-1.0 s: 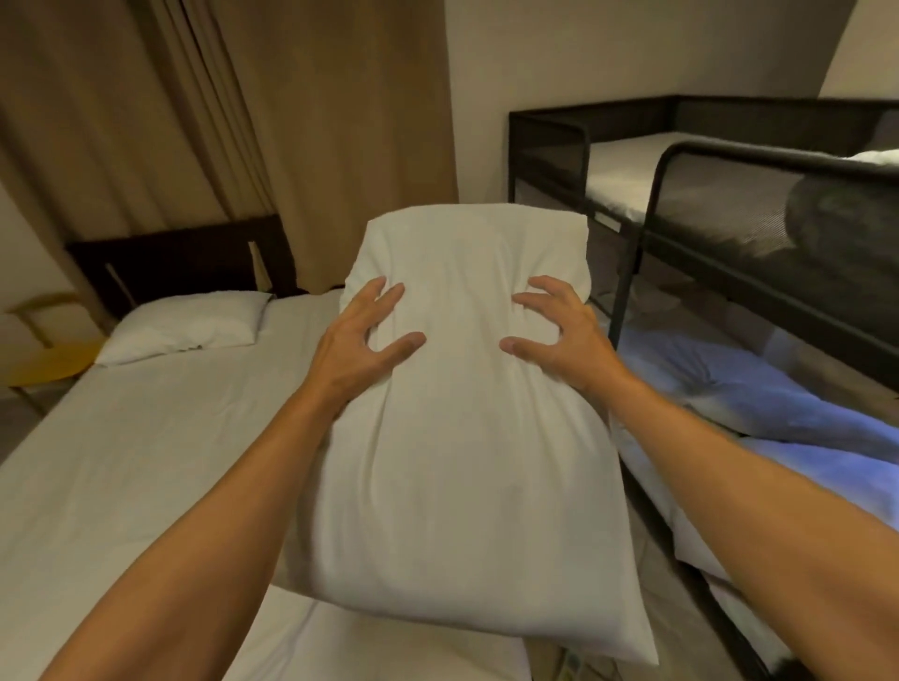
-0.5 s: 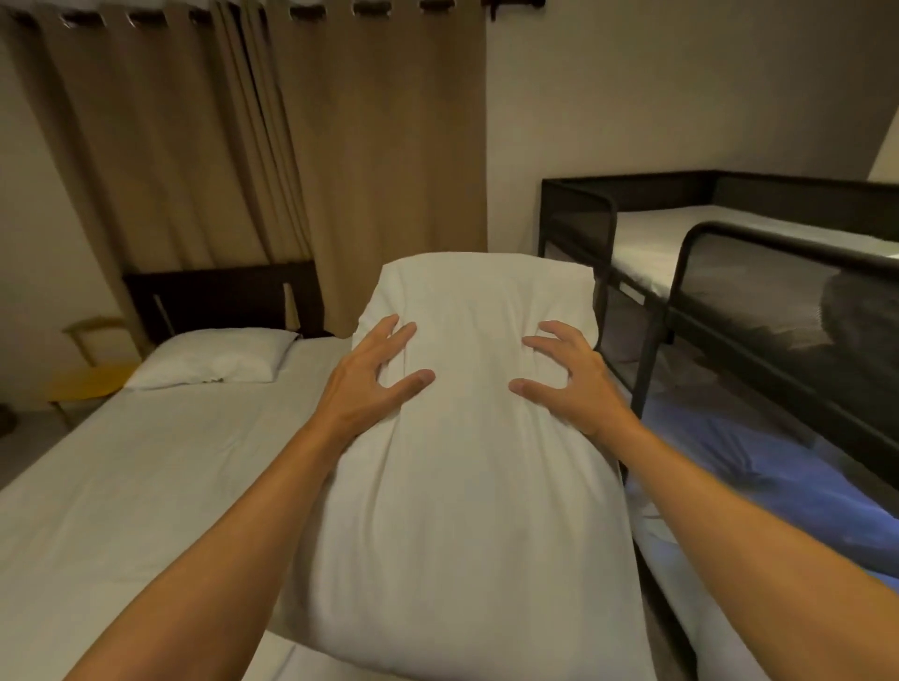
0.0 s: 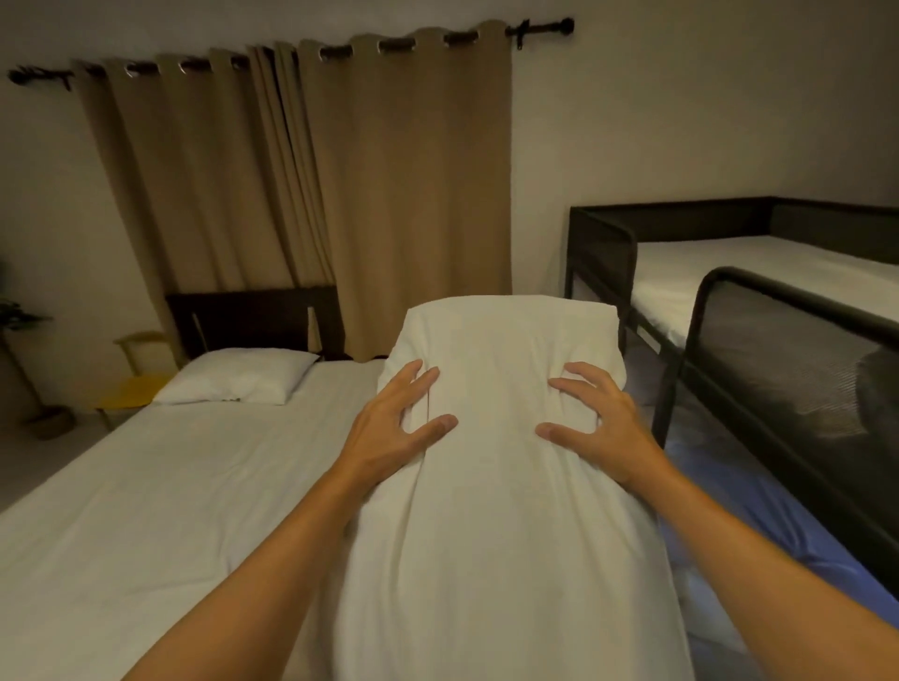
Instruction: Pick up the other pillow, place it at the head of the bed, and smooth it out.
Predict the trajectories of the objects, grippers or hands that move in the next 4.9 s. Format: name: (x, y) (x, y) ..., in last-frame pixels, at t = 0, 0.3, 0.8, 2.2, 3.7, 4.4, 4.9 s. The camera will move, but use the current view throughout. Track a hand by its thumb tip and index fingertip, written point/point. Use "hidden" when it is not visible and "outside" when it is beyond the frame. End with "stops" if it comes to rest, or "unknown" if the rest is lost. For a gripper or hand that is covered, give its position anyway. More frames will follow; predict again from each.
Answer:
white pillow: (506, 498) (524, 480) (511, 417) (472, 305) (401, 303) (378, 339) (376, 353)
left hand: (451, 416)/(436, 365) (477, 395)/(458, 348) (472, 350)/(456, 317) (456, 269)/(442, 261) (388, 283)/(372, 280) (371, 323)/(354, 326) (371, 337)/(357, 341)
right hand: (542, 426)/(551, 380) (566, 410)/(572, 367) (543, 352)/(546, 323) (487, 268)/(483, 259) (402, 274)/(391, 273) (376, 315)/(365, 316) (373, 332)/(364, 333)

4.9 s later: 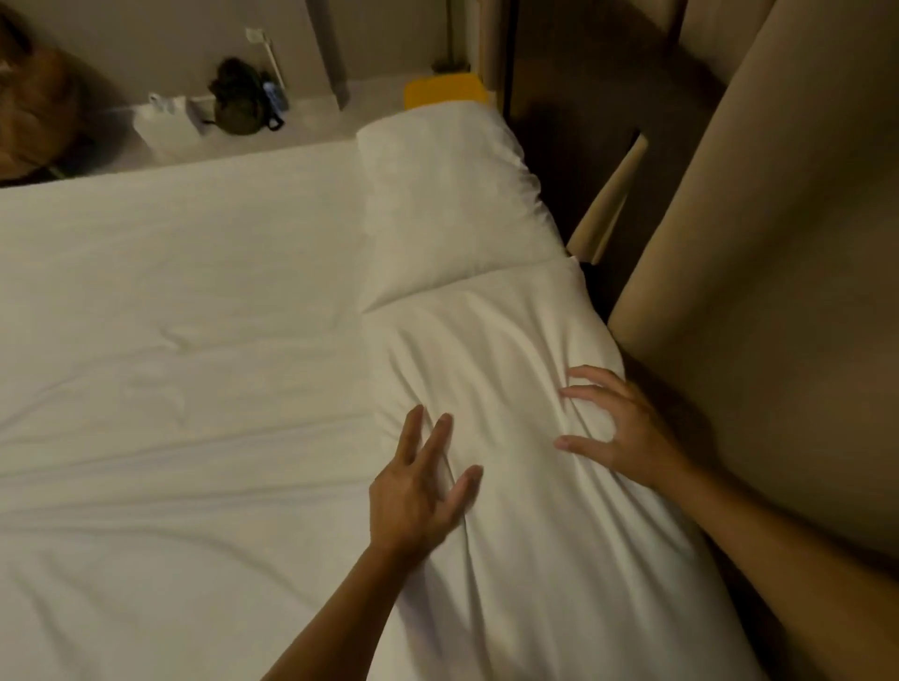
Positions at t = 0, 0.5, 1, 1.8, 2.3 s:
left hand: (479, 467)/(450, 414) (503, 468)/(473, 423) (498, 489)/(467, 448) (423, 387)/(401, 368) (432, 476)/(406, 448)
right hand: (556, 443)/(558, 397) (571, 444)/(573, 401) (575, 450)/(579, 408) (579, 357)/(596, 343) (622, 429)/(644, 408)

